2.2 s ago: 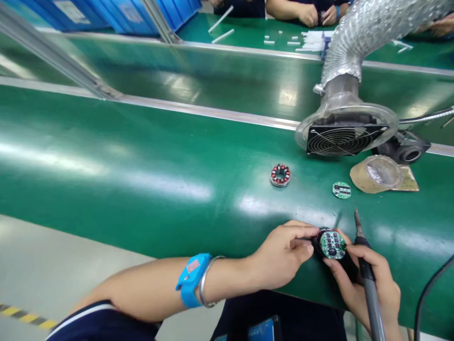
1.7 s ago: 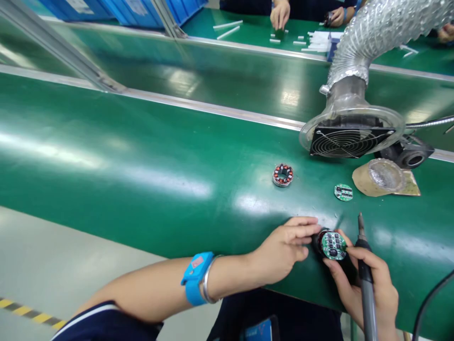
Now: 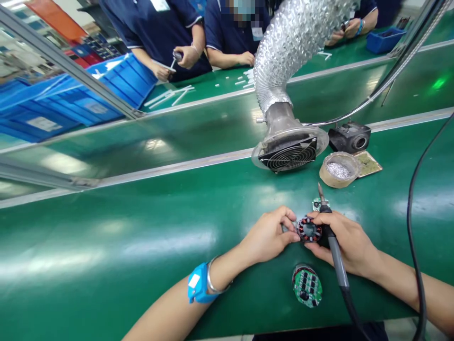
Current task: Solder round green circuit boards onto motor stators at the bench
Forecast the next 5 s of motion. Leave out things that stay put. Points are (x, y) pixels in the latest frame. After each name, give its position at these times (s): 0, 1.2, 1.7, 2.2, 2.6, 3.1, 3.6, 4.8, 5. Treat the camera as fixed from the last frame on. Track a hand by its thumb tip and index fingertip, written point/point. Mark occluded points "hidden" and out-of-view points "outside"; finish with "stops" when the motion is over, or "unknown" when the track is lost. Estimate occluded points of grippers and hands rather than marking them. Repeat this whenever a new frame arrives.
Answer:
soldering iron: (333, 244) (330, 247) (344, 235) (358, 222) (355, 228) (377, 246) (353, 245) (389, 267) (399, 308)
round green circuit board: (319, 205) (319, 205) (319, 205) (319, 205) (329, 201) (328, 224) (318, 226) stops
motor stator with red coils: hidden (167, 142) (167, 142) (155, 142) (225, 180) (244, 197) stops
left hand: (300, 238)/(297, 226) (285, 240)/(275, 263) (192, 160)/(188, 157) (174, 127)/(167, 128) (229, 182)/(222, 163) (322, 222)/(315, 226) (301, 230)/(305, 226) (310, 233)/(310, 237) (310, 234)/(310, 238)
right hand: (312, 240)/(313, 223) (314, 245)/(310, 232) unknown

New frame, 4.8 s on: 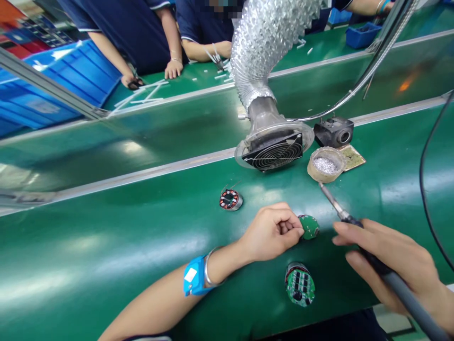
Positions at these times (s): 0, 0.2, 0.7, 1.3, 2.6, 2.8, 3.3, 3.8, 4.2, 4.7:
soldering iron: (376, 260) (387, 300) (380, 304) (365, 258) (356, 261) (392, 286) (391, 289) (380, 302) (376, 265) (341, 245)
left hand: (301, 231)/(301, 235) (300, 232)/(301, 236) (300, 233)/(301, 237) (297, 233)/(302, 237) (303, 236)/(304, 240) (302, 237)/(306, 240) (302, 235)/(303, 243) (302, 234)/(302, 244) (302, 235)/(301, 244) (296, 249)/(295, 250)
right hand: (350, 249)/(332, 230) (366, 280)/(343, 260) (357, 278)/(337, 266) (339, 247)/(328, 237) (337, 248)/(323, 242) (361, 264)/(350, 245) (366, 275)/(351, 263) (359, 285)/(343, 280) (348, 249)/(338, 240) (319, 236)/(312, 232)

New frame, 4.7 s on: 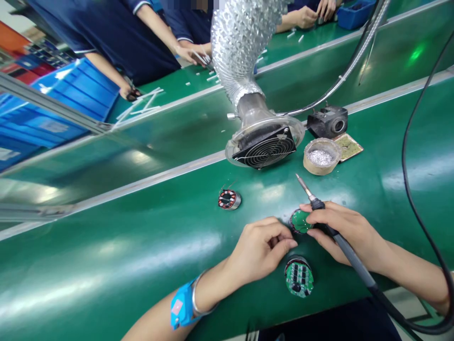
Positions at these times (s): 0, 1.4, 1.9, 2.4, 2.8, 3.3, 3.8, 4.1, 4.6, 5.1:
soldering iron: (337, 237) (329, 234) (315, 233) (329, 235) (331, 236) (361, 237) (364, 244) (361, 251) (389, 203) (339, 227)
motor stator with red coils: (299, 225) (297, 215) (300, 222) (299, 217) (300, 217) (301, 217) (300, 217) (301, 217) (300, 217) (293, 216)
round green circuit board: (301, 222) (298, 212) (300, 221) (300, 214) (301, 214) (302, 214) (301, 214) (302, 214) (301, 214) (295, 214)
left hand: (294, 243)/(293, 244) (296, 221)/(293, 227) (295, 215)/(291, 221) (289, 214)/(291, 218) (291, 213)/(293, 217) (292, 214)/(293, 217) (291, 214)/(293, 218) (291, 214)/(293, 218) (291, 214)/(293, 218) (296, 227)/(291, 216)
right hand: (315, 228)/(307, 225) (308, 222)/(298, 222) (304, 219)/(290, 217) (311, 223)/(299, 217) (313, 224)/(300, 216) (334, 227)/(315, 209) (341, 237)/(321, 227) (338, 240)/(318, 233) (356, 193)/(346, 182) (308, 217)/(302, 223)

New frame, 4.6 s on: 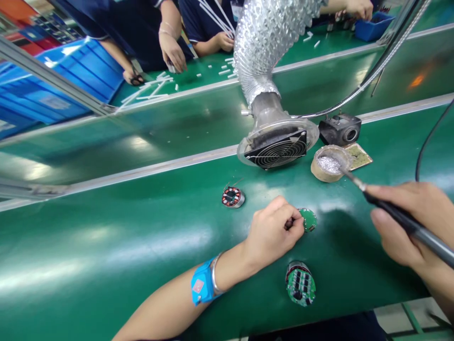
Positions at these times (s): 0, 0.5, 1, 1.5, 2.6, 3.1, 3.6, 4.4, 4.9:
soldering iron: (404, 220) (349, 238) (333, 232) (338, 236) (319, 243) (334, 244) (332, 253) (340, 246) (342, 245)
motor stator with red coils: (306, 224) (299, 222) (301, 225) (302, 225) (303, 235) (305, 235) (306, 232) (307, 226) (307, 225)
round green circuit board: (307, 221) (301, 220) (301, 220) (306, 221) (305, 231) (307, 231) (308, 229) (310, 225) (310, 223)
left hand: (296, 219)/(299, 223) (301, 233)/(296, 222) (298, 229)/(297, 220) (302, 231)/(295, 221) unknown
right hand: (368, 206)/(360, 193) (315, 224)/(310, 231) (307, 213)/(299, 218) (314, 230)/(305, 222) (304, 261)/(311, 225) (315, 242)/(320, 232) (318, 242)/(314, 234) (314, 237)/(320, 226) (312, 236)/(321, 225)

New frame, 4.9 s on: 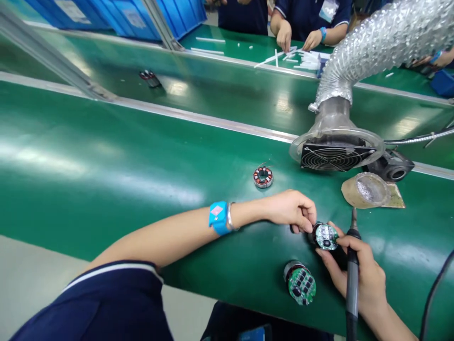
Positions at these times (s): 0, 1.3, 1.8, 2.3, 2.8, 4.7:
soldering iron: (353, 270) (354, 271) (349, 270) (367, 273) (333, 264) (377, 259)
motor stator with red coils: (323, 236) (321, 236) (323, 238) (349, 256) (362, 283) (250, 100)
round green circuit board: (326, 236) (324, 235) (330, 238) (357, 233) (367, 265) (249, 95)
left hand: (314, 234)/(314, 228) (317, 238)/(320, 229) (319, 250)/(335, 221) (319, 232)/(333, 230) (341, 259)/(343, 244) (263, 142)/(263, 133)
right hand: (323, 248)/(337, 243) (324, 249)/(335, 243) (326, 253)/(337, 243) (355, 258)/(366, 255) (341, 256)/(335, 241) (376, 249)/(377, 243)

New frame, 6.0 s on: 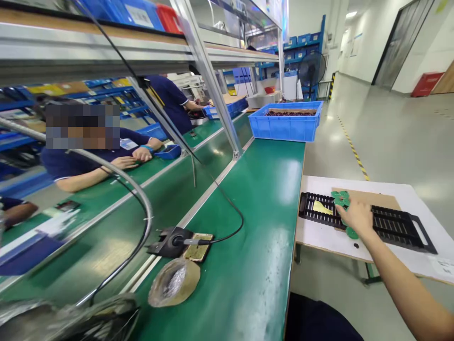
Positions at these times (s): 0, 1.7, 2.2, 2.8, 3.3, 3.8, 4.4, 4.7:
bunch of round green circuit boards: (345, 210) hidden hidden outside outside outside outside outside

